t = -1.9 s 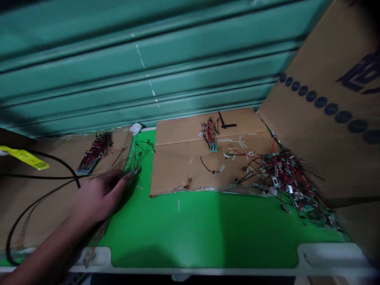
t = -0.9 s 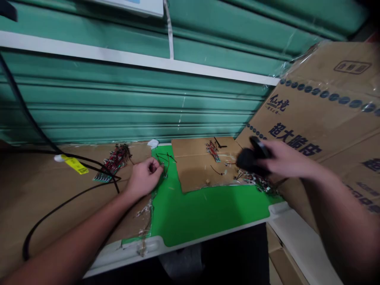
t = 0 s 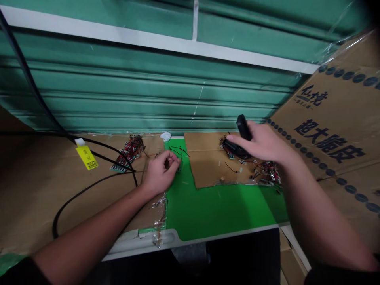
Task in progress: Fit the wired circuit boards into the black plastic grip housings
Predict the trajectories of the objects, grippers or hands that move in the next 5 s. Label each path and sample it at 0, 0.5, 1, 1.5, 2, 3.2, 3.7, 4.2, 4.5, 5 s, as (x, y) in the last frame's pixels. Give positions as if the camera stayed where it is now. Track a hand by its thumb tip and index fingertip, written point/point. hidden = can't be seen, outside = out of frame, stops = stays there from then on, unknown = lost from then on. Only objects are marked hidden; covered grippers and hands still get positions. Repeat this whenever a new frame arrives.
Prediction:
black plastic grip housing: (244, 129) (199, 164) (197, 164) (200, 155) stops
small wired circuit board: (177, 165) (176, 165) (175, 165) (183, 162) (193, 167) (193, 168) (192, 170) (193, 170) (193, 171) (195, 164)
small wired circuit board: (175, 165) (174, 165) (174, 165) (182, 162) (192, 167) (191, 167) (190, 169) (191, 169) (191, 170) (193, 162)
left hand: (180, 160)/(177, 164) (181, 165)/(173, 166) (177, 168)/(174, 170) (190, 160)/(183, 159) (198, 169)/(190, 166) (194, 171)/(190, 172) (193, 172)/(190, 175) (192, 172)/(191, 177) (192, 173)/(191, 177) (194, 167)/(191, 167)
right hand: (228, 139)/(241, 138) (209, 173)/(203, 166) (198, 184)/(196, 164) (198, 168)/(197, 164) (196, 167)/(197, 170) (194, 167)/(197, 170) (191, 167)/(196, 170) (192, 169)/(196, 171) (192, 169)/(195, 171) (196, 159)/(199, 164)

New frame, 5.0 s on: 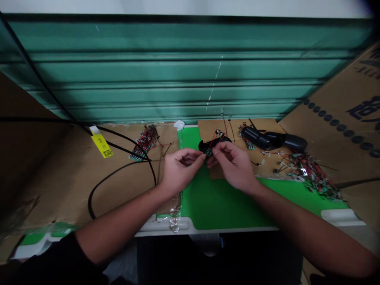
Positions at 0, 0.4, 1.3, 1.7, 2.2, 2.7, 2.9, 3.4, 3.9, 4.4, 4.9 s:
small wired circuit board: (209, 154) (206, 154) (208, 162) (208, 163) (215, 163) (209, 161) (209, 164) (207, 168) (208, 163) (195, 149) (198, 152)
small wired circuit board: (207, 154) (205, 153) (206, 162) (204, 160) (185, 149) (187, 143) (187, 143) (187, 143) (187, 143) hidden hidden
left hand: (208, 158)/(204, 157) (209, 159)/(204, 159) (206, 167)/(204, 170) (202, 163)/(203, 166) (182, 151)/(177, 157) (210, 160)/(207, 163) (207, 153)/(202, 158) (201, 149)/(192, 157) (206, 150)/(200, 160) (196, 140)/(190, 149) (199, 143)/(190, 151)
right hand: (210, 150)/(214, 154) (208, 153)/(212, 157) (210, 164)/(212, 169) (209, 165)/(211, 167) (216, 163)/(217, 164) (208, 173)/(213, 176) (209, 169)/(213, 171) (208, 174)/(212, 174) (209, 166)/(213, 168) (221, 147)/(217, 133) (222, 152)/(222, 146)

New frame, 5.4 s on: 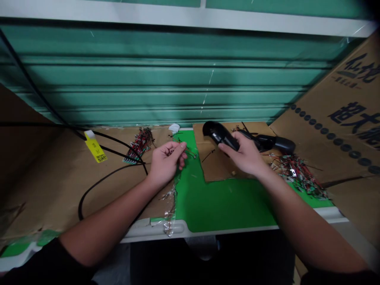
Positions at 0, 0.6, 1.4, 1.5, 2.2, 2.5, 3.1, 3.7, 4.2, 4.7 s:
black plastic grip housing: (220, 136) (233, 131) (206, 151) (206, 151) (206, 151) (203, 153) (206, 154) (201, 162) stops
small wired circuit board: (190, 152) (187, 150) (199, 157) (200, 158) (200, 161) (208, 155) (213, 147) (210, 153) (209, 157) (208, 159)
left hand: (190, 143)/(184, 152) (186, 140)/(182, 151) (196, 147)/(190, 152) (196, 147)/(190, 152) (199, 148)/(193, 153) (193, 156)/(188, 143) (201, 162)/(201, 147) (202, 168)/(195, 163) (204, 163)/(194, 157) (205, 165)/(193, 158)
right hand: (220, 146)/(228, 146) (231, 134)/(226, 136) (204, 158)/(206, 160) (203, 159)/(205, 161) (203, 162)/(205, 160) (208, 154)/(210, 152) (217, 149)/(220, 146) (208, 158)/(209, 151) (214, 160)/(208, 161) (215, 164)/(209, 164)

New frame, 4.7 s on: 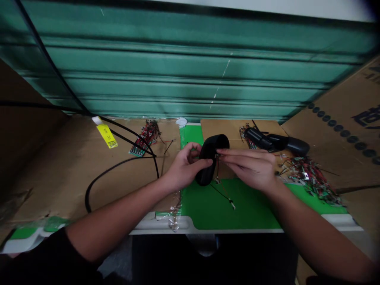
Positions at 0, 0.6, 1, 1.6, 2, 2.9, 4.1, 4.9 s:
black plastic grip housing: (211, 159) (211, 159) (211, 159) (210, 159) (211, 159) (199, 160) (209, 179) (210, 176)
small wired circuit board: (218, 155) (217, 155) (217, 155) (216, 154) (216, 155) (204, 156) (215, 160) (215, 157)
left hand: (215, 162)/(202, 154) (215, 162)/(202, 154) (216, 162)/(202, 154) (215, 162)/(201, 154) (216, 163)/(203, 153) (208, 151)/(199, 151) (213, 173)/(215, 164) (217, 166)/(215, 161)
right hand: (225, 161)/(219, 161) (226, 159)/(219, 157) (225, 159)/(217, 159) (224, 161)/(214, 157) (224, 163)/(214, 156) (220, 172)/(212, 161) (216, 158)/(215, 157) (217, 154)/(216, 159)

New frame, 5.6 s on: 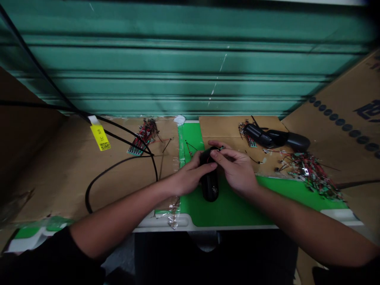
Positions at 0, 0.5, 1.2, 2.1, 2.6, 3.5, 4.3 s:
black plastic grip housing: (210, 174) (206, 176) (205, 172) (209, 159) (228, 129) (224, 126) (224, 126)
black plastic grip housing: (262, 135) (262, 135) (262, 135) (262, 135) (262, 135) (264, 125) (212, 152)
small wired circuit board: (213, 154) (212, 154) (210, 158) (219, 154) (237, 130) (230, 125) (230, 125)
left hand: (218, 163)/(214, 158) (210, 167)/(211, 167) (209, 158)/(213, 153) (212, 174)/(208, 149) (197, 156)/(196, 144) (195, 152)/(187, 155) (209, 151)/(201, 160)
right hand: (210, 153)/(211, 158) (216, 154)/(213, 147) (211, 168)/(207, 159) (223, 151)/(223, 146) (233, 128)/(240, 124) (258, 132)/(266, 118) (208, 163)/(215, 138)

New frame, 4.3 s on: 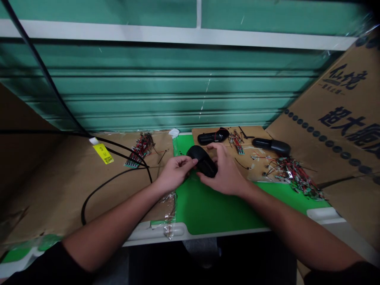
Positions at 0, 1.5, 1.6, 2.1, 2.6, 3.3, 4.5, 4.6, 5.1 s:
small wired circuit board: (188, 161) (190, 162) (193, 164) (196, 166) (195, 168) (195, 168) (198, 163) (199, 165) (204, 176)
left hand: (201, 160)/(195, 170) (197, 155)/(190, 160) (199, 157)/(193, 162) (201, 159)/(196, 161) (202, 158)/(197, 161) (202, 160)/(194, 160) (199, 156)/(195, 161) (199, 156)/(194, 161) (205, 163)/(199, 166)
right hand: (201, 172)/(206, 148) (217, 163)/(214, 152) (217, 164)/(214, 152) (203, 170)/(204, 168) (196, 172)/(199, 170) (197, 171)/(198, 169) (202, 163)/(206, 161) (202, 165)/(204, 163) (207, 176)/(206, 175)

